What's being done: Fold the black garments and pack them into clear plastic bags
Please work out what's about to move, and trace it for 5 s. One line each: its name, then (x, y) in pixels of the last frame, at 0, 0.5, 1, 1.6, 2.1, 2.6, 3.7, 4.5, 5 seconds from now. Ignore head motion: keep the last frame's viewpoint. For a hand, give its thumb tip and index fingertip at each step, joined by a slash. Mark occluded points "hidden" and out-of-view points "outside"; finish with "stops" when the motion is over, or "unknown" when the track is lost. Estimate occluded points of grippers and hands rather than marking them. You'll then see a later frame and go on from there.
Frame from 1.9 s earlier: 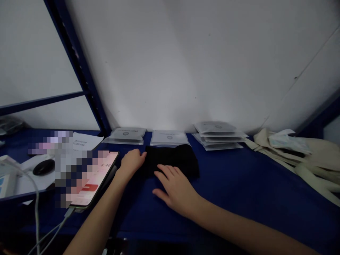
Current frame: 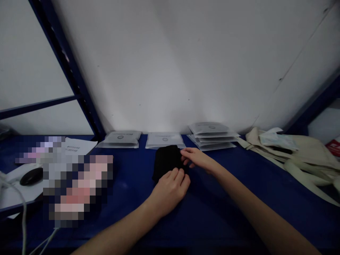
black garment: (169, 162) (169, 163) (164, 157) (168, 160) (170, 164) (172, 163) (172, 156) stops
left hand: (183, 181)/(187, 177) (184, 184)/(186, 183) (170, 172)/(171, 162) (161, 170)/(166, 166) (152, 156)/(153, 157) (159, 158)/(159, 154) (155, 156)/(158, 144) (159, 150)/(161, 146) (166, 158)/(166, 150)
right hand: (181, 152)/(179, 155) (178, 153)/(176, 149) (185, 155)/(179, 148) (183, 162)/(180, 165) (184, 148)/(185, 156) (178, 154)/(177, 151) (180, 151)/(178, 143) (177, 152)/(173, 144) (177, 150)/(172, 143)

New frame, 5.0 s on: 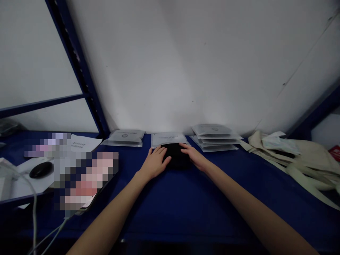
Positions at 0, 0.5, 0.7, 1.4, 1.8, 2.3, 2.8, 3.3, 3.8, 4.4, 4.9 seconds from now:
black garment: (174, 156) (173, 155) (172, 154) (167, 151) (166, 151) (164, 146) (165, 144) (166, 145) (168, 146) stops
left hand: (170, 157)/(170, 149) (169, 157)/(165, 148) (168, 157)/(164, 148) (169, 161)/(162, 146) (169, 162)/(161, 145) (169, 162)/(161, 146) (164, 156)/(160, 147) (152, 148)/(154, 144) (153, 150)/(155, 149) (151, 147)/(151, 146) (152, 148)/(151, 145)
right hand: (180, 150)/(176, 143) (178, 150)/(177, 144) (171, 163)/(169, 150) (173, 151)/(172, 142) (170, 156)/(166, 145) (167, 145)/(163, 138) (164, 144)/(163, 137) (169, 153)/(166, 144) (166, 155)/(168, 147) (152, 154)/(150, 159) (151, 148)/(151, 151)

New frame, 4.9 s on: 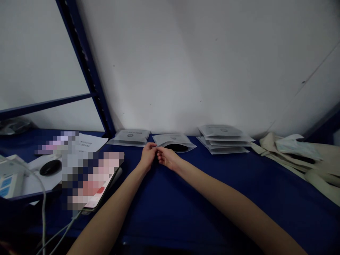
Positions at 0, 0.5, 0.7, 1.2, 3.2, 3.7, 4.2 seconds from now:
frosted plastic bag: (174, 142) (175, 141) (175, 141) (178, 143) (130, 131) stops
frosted plastic bag: (222, 131) (222, 131) (222, 131) (222, 131) (222, 131) (209, 134) (197, 136)
left hand: (158, 149)/(157, 146) (158, 151)/(156, 147) (157, 152)/(155, 148) (158, 152)/(156, 149) (165, 154)/(168, 156) stops
right hand: (157, 149)/(157, 152) (172, 147)/(172, 150) (179, 146)/(180, 149) (200, 149)/(201, 151) (188, 131)/(186, 133) unknown

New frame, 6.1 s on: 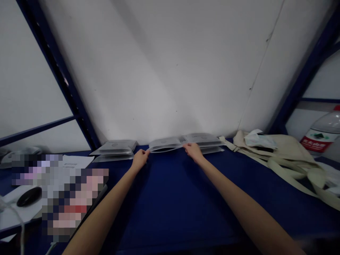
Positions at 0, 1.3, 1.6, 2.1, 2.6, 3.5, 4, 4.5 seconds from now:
frosted plastic bag: (166, 144) (161, 145) (162, 148) stops
black garment: hidden (158, 150) (158, 150) (160, 145) (162, 172) (167, 176) (168, 169) (171, 167)
left hand: (149, 151)/(147, 153) (154, 159)/(154, 148) (148, 156)/(151, 147) (148, 157)/(150, 151) (149, 159)/(152, 154) (154, 162)/(158, 159) (145, 163)/(151, 156) (148, 164)/(150, 160)
right hand: (183, 145)/(183, 149) (164, 156)/(161, 154) (168, 152)/(162, 154) (176, 146)/(169, 144) (174, 163)/(174, 168) (172, 176)/(166, 163) (191, 157)/(186, 159) unknown

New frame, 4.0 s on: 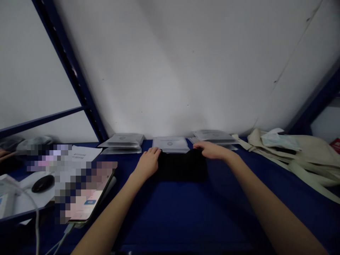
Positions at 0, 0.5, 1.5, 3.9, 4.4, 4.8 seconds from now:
black garment: (179, 166) (182, 164) (192, 209) (180, 206) stops
left hand: (154, 159)/(160, 152) (157, 159)/(159, 155) (159, 161)/(162, 172) unknown

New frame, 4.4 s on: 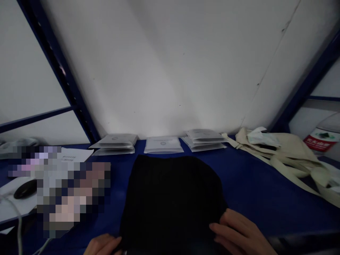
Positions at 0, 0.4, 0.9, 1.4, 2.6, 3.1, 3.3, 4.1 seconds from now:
black garment: (173, 204) (172, 202) (176, 173) (177, 173) (159, 173) (168, 169) (172, 172) (177, 179)
right hand: (217, 232)/(209, 229) (216, 222)/(213, 226) (213, 157)/(211, 154) (218, 172)/(224, 178) (176, 183)/(169, 173) (170, 195)/(162, 178) (184, 188)/(178, 180) (175, 159)/(177, 154)

